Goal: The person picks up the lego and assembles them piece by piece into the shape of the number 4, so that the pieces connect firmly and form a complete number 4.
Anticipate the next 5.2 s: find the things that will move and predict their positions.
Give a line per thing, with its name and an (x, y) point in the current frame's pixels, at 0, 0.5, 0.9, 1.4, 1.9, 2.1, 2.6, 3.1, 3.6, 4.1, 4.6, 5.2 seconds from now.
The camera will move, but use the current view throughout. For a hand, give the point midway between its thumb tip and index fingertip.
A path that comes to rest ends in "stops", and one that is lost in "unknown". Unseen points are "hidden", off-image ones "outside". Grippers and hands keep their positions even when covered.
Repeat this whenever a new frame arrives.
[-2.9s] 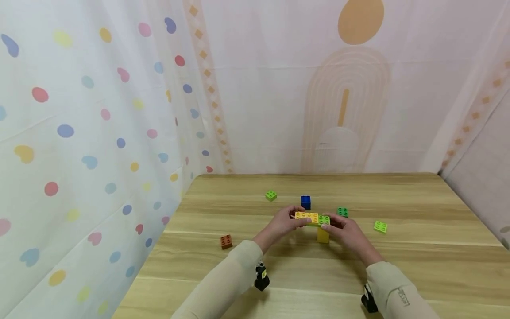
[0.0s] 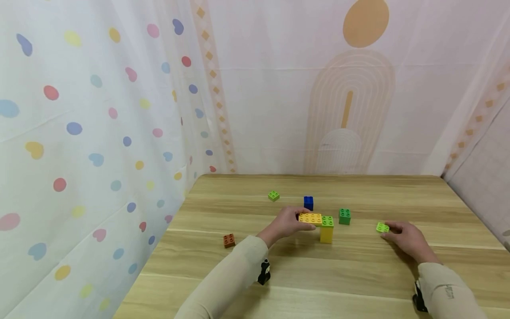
lime green flat lego brick: (382, 228) (382, 227) (378, 217) (356, 212) (340, 215) (333, 217) (328, 217) stops
right hand: (369, 227) (370, 227) (364, 217) (343, 212) (327, 214) (320, 216) (316, 217) (315, 217) stops

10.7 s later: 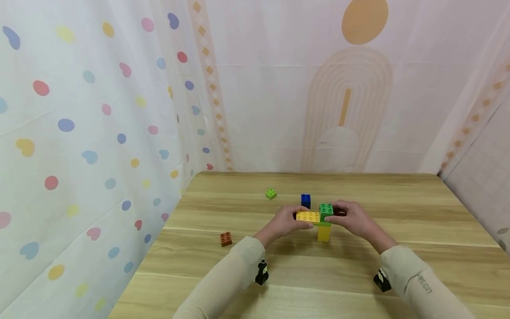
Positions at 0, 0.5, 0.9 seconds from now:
left hand: (300, 218) (286, 199) (276, 192)

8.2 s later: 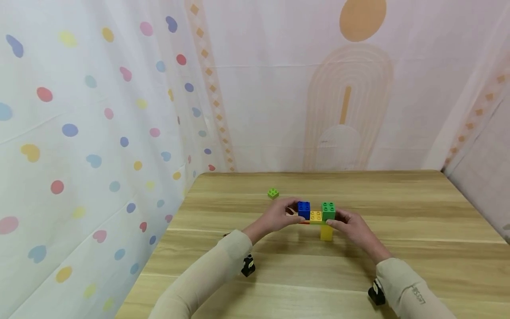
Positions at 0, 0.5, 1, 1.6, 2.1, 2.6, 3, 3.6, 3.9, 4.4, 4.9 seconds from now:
brown flat lego brick: hidden hidden hidden (228, 240) (228, 240) (228, 238) (228, 238) (231, 223) (237, 209) (258, 190) (291, 184)
left hand: (293, 211) (294, 212) (288, 214) (251, 204) (219, 223) (216, 236) (217, 237) (221, 223) (228, 209) (248, 191) (280, 184)

